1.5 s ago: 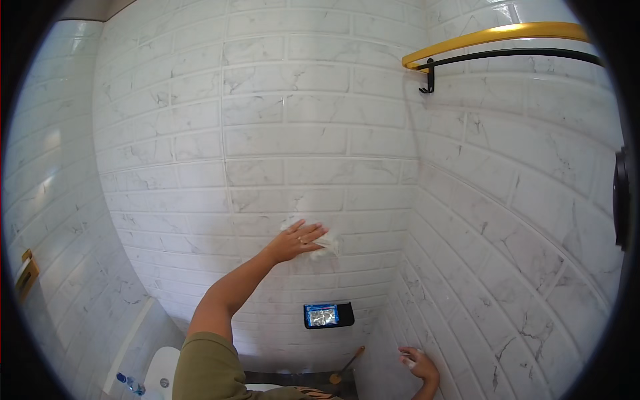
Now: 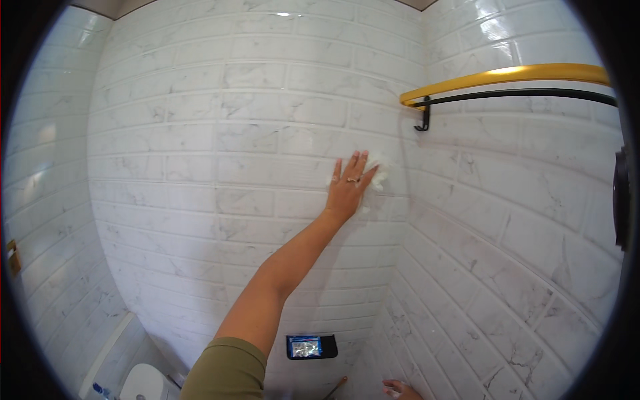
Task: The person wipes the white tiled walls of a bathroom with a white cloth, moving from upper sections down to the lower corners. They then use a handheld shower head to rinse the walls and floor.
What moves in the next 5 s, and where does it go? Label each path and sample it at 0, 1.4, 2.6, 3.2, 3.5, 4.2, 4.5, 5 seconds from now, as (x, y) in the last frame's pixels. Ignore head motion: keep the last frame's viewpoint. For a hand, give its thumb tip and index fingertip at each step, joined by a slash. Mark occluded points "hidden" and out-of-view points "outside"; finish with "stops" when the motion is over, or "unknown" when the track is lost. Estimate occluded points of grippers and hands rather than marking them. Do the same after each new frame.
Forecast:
white cloth: (372, 174) (359, 213) (391, 243) (240, 243) (266, 247) (382, 274) (275, 272) (301, 248)
left hand: (359, 182)/(375, 166) (341, 224)/(355, 211) (373, 249)/(387, 240) (230, 251)/(236, 236) (269, 261)/(256, 245) (369, 280)/(375, 273) (276, 281)/(265, 265) (308, 263)/(302, 243)
right hand: (386, 391)/(385, 382) (385, 395)/(384, 385) (379, 395)/(380, 388) (389, 387)/(389, 381) (391, 374)/(389, 369) stops

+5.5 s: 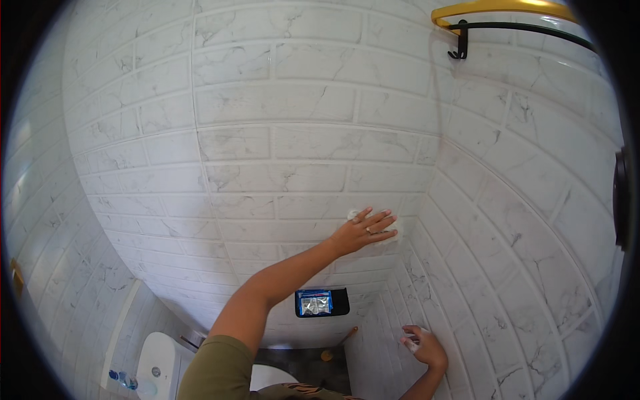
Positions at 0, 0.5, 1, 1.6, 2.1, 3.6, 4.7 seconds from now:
white cloth: (383, 228) (326, 60) (369, 234) (418, 193) (374, 181) (384, 387) (367, 346)
left hand: (372, 231)/(397, 232) (314, 75)/(330, 42) (354, 226)/(378, 229) (401, 199)/(424, 187) (353, 180)/(371, 167) (385, 382)/(384, 375) (340, 341)/(343, 338)
right hand: (402, 341)/(406, 329) (400, 346)/(404, 335) (397, 346)/(401, 335) (393, 349)/(399, 336) (393, 349)/(399, 337) (378, 397)/(394, 363) (358, 347)/(374, 339)

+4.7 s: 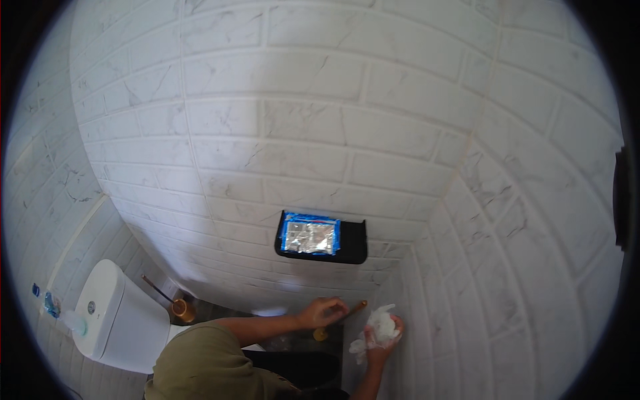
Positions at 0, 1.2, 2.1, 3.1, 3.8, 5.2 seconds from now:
white cloth: (380, 328) (243, 152) (379, 155) (403, 220) (248, 259) (298, 266)
left hand: (341, 314)/(346, 310) (247, 258)/(247, 258) (259, 266)/(258, 267) (261, 270)/(259, 269) (221, 262)/(224, 262) (203, 253)/(215, 256)
right hand: (366, 327)/(391, 318) (244, 166)/(230, 148) (363, 154)/(369, 140) (389, 219)/(407, 215) (244, 262)/(234, 258) (286, 260)/(301, 259)

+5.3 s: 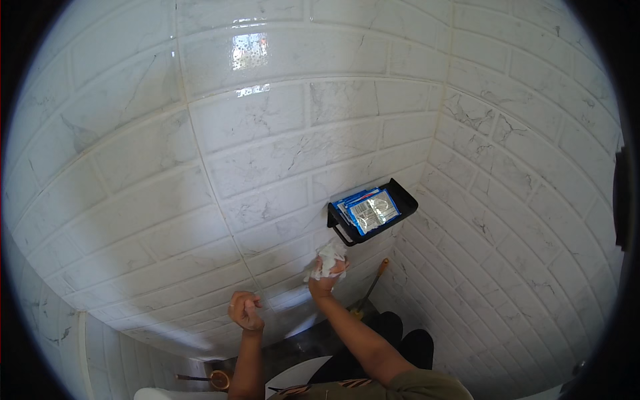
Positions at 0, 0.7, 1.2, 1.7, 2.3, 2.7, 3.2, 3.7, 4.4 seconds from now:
white cloth: (328, 260) (319, 302) (385, 233) (379, 227) (386, 241) (365, 227) (378, 246) (385, 232) (411, 223)
left hand: (249, 300)/(257, 298) (295, 296)/(304, 291) (289, 301)/(291, 291) (292, 289)/(276, 271) (289, 292)/(269, 273) (289, 291)/(266, 272) (287, 292)/(267, 274) (288, 293)/(272, 275) (290, 289)/(279, 270)
right hand: (314, 260)/(330, 252) (316, 301)/(325, 285) (396, 231)/(389, 230) (366, 221)/(378, 214) (382, 237)/(384, 239) (361, 229)/(382, 225) (375, 241)/(386, 243) (380, 230)/(395, 231) (403, 222)/(424, 218)

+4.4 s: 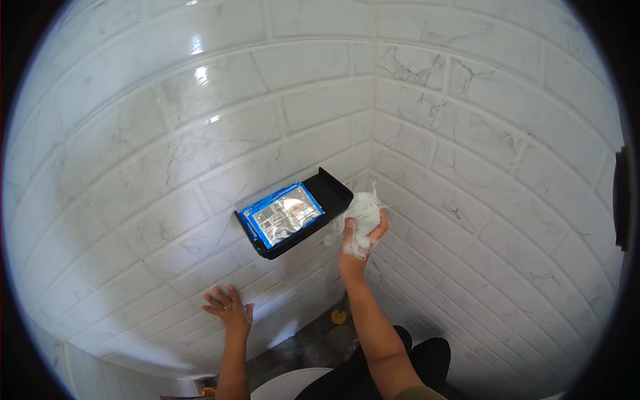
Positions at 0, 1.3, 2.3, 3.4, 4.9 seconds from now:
white cloth: (362, 218) (255, 277) (206, 257) (334, 238) (147, 138)
left hand: (250, 303)/(228, 285) (238, 311)/(222, 299) (202, 330)/(193, 325) (227, 323)/(218, 315) (166, 158)/(154, 122)
right hand: (350, 219)/(380, 210) (249, 285)/(244, 268) (204, 272)/(192, 256) (316, 238)/(332, 232) (287, 309)/(285, 314)

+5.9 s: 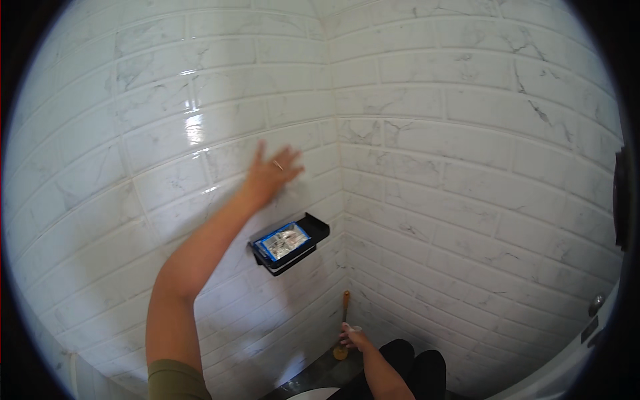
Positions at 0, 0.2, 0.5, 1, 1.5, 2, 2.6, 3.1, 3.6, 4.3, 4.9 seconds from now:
white cloth: (261, 114) (273, 103) (247, 104) (196, 111) (218, 281) (272, 323) (313, 333) (251, 311) (266, 337) (285, 318) (317, 288)
left hand: (282, 173)/(300, 163) (270, 108)/(282, 86) (317, 172)/(329, 163) (199, 129)/(194, 102) (220, 291)/(214, 273) (272, 325)/(277, 319) (318, 337)/(325, 330) (260, 317)/(261, 307) (258, 341)/(265, 333) (277, 323)/(285, 313) (310, 298)/(322, 285)
right hand: (345, 324)/(344, 330) (349, 326)/(350, 334) (346, 330)/(348, 336) (335, 338)/(341, 343) (342, 348)/(349, 349) (346, 344)/(348, 343) (352, 342)/(356, 339) (344, 344)/(348, 341) (347, 349)/(352, 347) (349, 347)/(355, 346) (347, 345)/(351, 343)

